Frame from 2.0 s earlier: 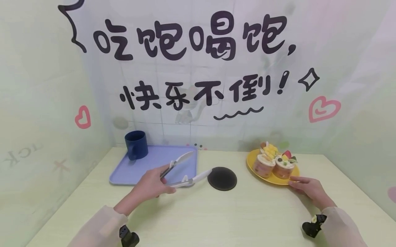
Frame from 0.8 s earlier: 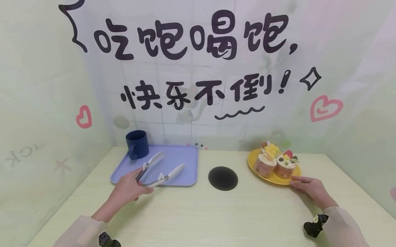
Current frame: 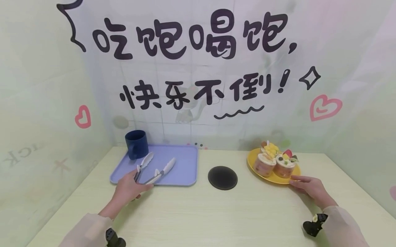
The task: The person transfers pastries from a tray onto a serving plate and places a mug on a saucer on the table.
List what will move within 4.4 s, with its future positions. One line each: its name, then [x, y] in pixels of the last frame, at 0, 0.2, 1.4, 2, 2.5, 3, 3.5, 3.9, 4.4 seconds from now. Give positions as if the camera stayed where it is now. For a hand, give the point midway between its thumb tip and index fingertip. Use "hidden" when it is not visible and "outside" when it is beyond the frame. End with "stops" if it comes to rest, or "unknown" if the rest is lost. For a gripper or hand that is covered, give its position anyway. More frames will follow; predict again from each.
left hand: [140, 177] [140, 178] [139, 182] [136, 181] [130, 174] [124, 165] [123, 157] [123, 153] [124, 149]

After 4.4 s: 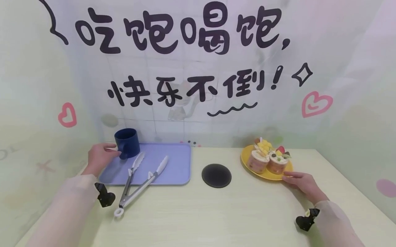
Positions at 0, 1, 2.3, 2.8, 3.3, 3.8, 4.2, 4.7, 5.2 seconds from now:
dark blue mug: [127, 143] [128, 142] [127, 143] [126, 140] [127, 137] [129, 135] [136, 134] [138, 135] [144, 136]
left hand: [113, 149] [120, 147] [117, 148] [115, 145] [115, 142] [116, 141] [119, 140] [123, 142] [126, 142]
right hand: [277, 176] [277, 175] [277, 175] [277, 175] [277, 176] [278, 176] [280, 178] [275, 174] [262, 173]

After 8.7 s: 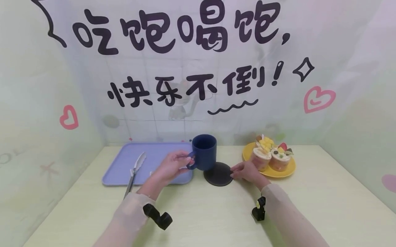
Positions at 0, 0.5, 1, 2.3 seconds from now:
dark blue mug: [204, 152] [211, 158] [217, 161] [219, 163]
left hand: [186, 159] [193, 164] [200, 166] [204, 169]

